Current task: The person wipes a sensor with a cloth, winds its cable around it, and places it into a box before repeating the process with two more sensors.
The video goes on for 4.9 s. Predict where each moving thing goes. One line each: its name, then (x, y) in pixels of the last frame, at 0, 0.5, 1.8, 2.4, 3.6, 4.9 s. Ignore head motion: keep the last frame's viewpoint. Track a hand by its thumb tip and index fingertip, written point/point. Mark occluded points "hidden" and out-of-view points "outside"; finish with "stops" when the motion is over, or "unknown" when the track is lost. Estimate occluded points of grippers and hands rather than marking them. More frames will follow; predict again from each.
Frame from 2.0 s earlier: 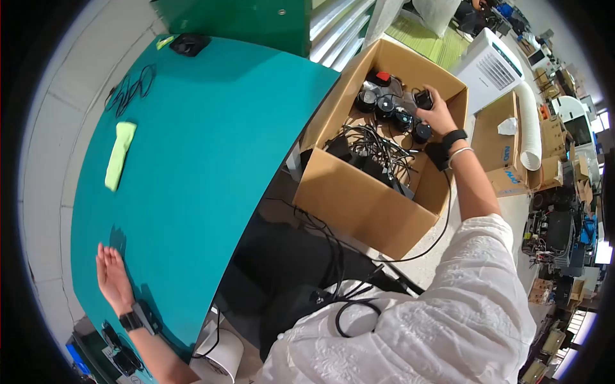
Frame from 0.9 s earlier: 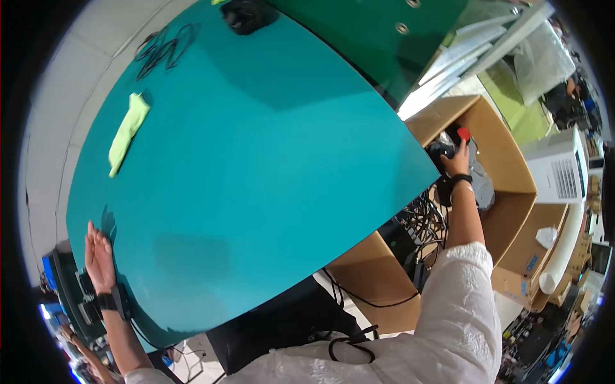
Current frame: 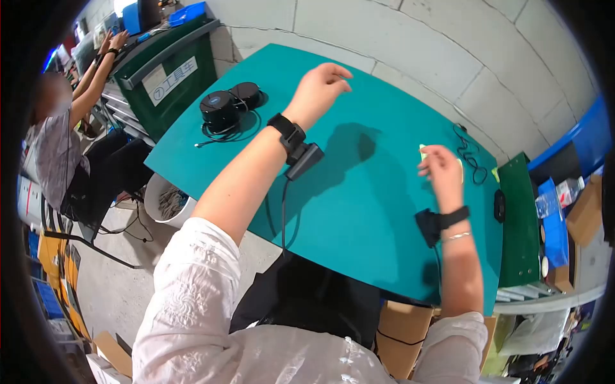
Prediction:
round black sensor with cable: (218, 105) (218, 105) (439, 164) (450, 156) (426, 157) (437, 165)
light green cloth: (442, 161) (442, 161) (442, 161) (442, 161) (418, 164) (425, 175)
left hand: (345, 85)/(350, 81) (263, 76)/(253, 69) (417, 161)/(421, 154) (424, 175)/(428, 137) (407, 146)/(420, 153) (414, 192)/(426, 152)
right hand: (429, 151)/(422, 151) (422, 153)/(414, 155) (431, 173)/(430, 154) (444, 171)/(431, 154) (420, 168)/(420, 154) (438, 157)/(429, 165)

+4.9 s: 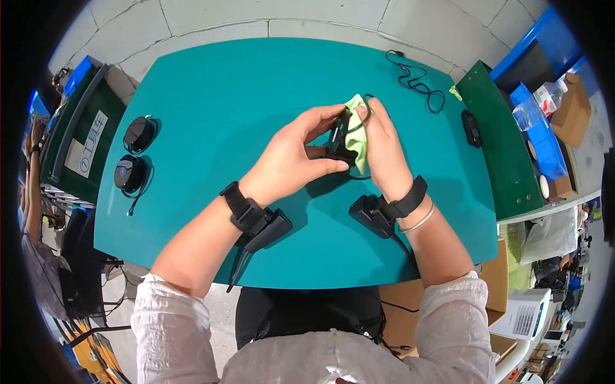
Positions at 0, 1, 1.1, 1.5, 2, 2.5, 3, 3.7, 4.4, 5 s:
round black sensor with cable: (340, 137) (310, 109) (317, 110) (310, 118) (310, 120) (306, 124) (305, 88) (326, 131) (323, 123) (304, 96)
light green cloth: (357, 132) (351, 128) (374, 104) (311, 128) (313, 119) (314, 129) (358, 126) (356, 121) (350, 154) (350, 128)
left hand: (343, 168)/(342, 106) (284, 94)/(310, 100) (282, 93)/(318, 100) (283, 95)/(322, 95) (292, 101)/(313, 97) (294, 105)/(318, 107) (266, 83)/(313, 87) (322, 136)/(323, 117) (311, 110)/(320, 99) (295, 100)/(299, 91)
right hand: (363, 106)/(357, 120) (360, 105)/(345, 107) (378, 96)/(370, 85) (322, 143)/(306, 99) (319, 139)/(308, 98) (317, 146)/(304, 107) (353, 114)/(344, 97) (330, 126)/(332, 100) (339, 114)/(331, 106) (359, 114)/(337, 109)

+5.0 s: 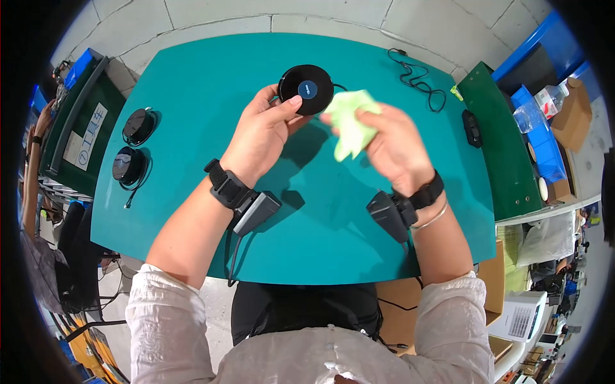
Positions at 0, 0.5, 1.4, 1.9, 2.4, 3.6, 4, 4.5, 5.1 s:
round black sensor with cable: (306, 90) (329, 119) (320, 104) (333, 115) (325, 129) (308, 131) (315, 110) (316, 97) (343, 137)
light green cloth: (352, 123) (359, 124) (347, 109) (359, 111) (334, 109) (320, 122) (332, 106) (339, 96) (338, 111)
left hand: (296, 94)/(301, 85) (313, 108)/(305, 100) (321, 112)/(316, 88) (332, 132)/(322, 101) (325, 140)/(317, 102) (321, 143)/(322, 116) (287, 83)/(325, 97) (287, 90)/(308, 87) (326, 126)/(334, 107)
right hand: (360, 109)/(338, 104) (331, 120)/(337, 95) (341, 108)/(342, 77) (356, 101)/(350, 81) (324, 132)/(327, 96) (327, 134)/(309, 110) (322, 131)/(325, 90) (332, 120)/(335, 79) (342, 115)/(333, 99)

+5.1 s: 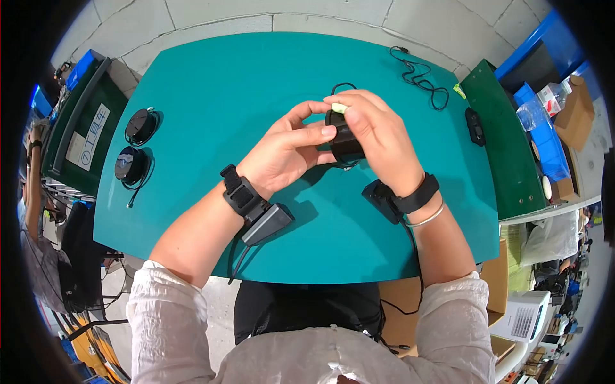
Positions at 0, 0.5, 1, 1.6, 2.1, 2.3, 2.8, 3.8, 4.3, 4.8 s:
round black sensor with cable: (345, 135) (317, 101) (306, 105) (300, 100) (330, 112) (354, 108) (351, 111) (316, 101) (316, 101) (327, 109)
light green cloth: (339, 108) (309, 123) (354, 124) (359, 105) (407, 108) stops
left hand: (327, 124)/(335, 105) (280, 89)/(305, 87) (278, 86)/(325, 87) (266, 76)/(315, 83) (283, 79)/(340, 85) (268, 73)/(337, 77) (256, 69)/(340, 73) (291, 88)/(321, 86) (294, 88)/(319, 90) (297, 89)/(324, 98)
right hand: (343, 113)/(334, 97) (313, 139)/(303, 100) (422, 86)/(413, 67) (369, 107)/(364, 99) (329, 147)/(340, 78) (345, 146)/(353, 76) (344, 140)/(356, 79) (335, 127)/(345, 92) (336, 127)/(345, 81) (338, 133)/(334, 92)

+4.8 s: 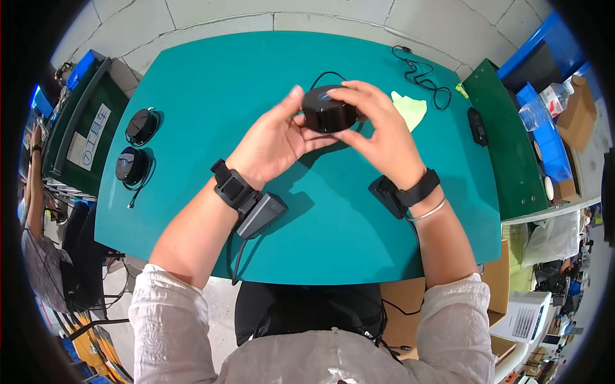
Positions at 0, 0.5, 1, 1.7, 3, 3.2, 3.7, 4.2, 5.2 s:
round black sensor with cable: (330, 109) (355, 84) (308, 98) (273, 83) (296, 83) (254, 70) (308, 106) (325, 128) (333, 110)
left hand: (299, 89)/(327, 98) (307, 99)/(323, 78) (301, 95)/(317, 87) (259, 77)/(271, 71) (273, 81)/(297, 77) (230, 66)/(262, 64) (296, 92)/(306, 98) (315, 112)/(327, 106) (310, 103)/(335, 99)
right hand: (341, 134)/(337, 92) (361, 101)/(367, 81) (334, 137)/(332, 109) (386, 93)/(374, 88) (331, 132)/(319, 118) (321, 149)/(312, 150) (355, 135)/(350, 143) (370, 129)/(373, 136) (337, 147)/(317, 129)

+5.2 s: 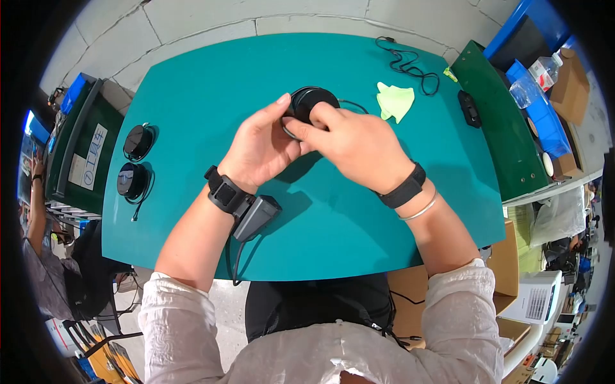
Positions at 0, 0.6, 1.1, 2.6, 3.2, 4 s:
round black sensor with cable: (313, 107) (279, 97) (287, 119) (305, 127) (302, 121) (309, 121)
left hand: (289, 103)/(316, 96) (253, 78)/(286, 85) (272, 88)/(298, 104) (300, 127)/(309, 90) (306, 132)/(303, 102) unknown
right hand: (321, 142)/(300, 127) (324, 133)/(328, 126) (315, 129)/(319, 105) (336, 100)/(336, 93) (332, 106)/(323, 98) (336, 109)/(331, 99)

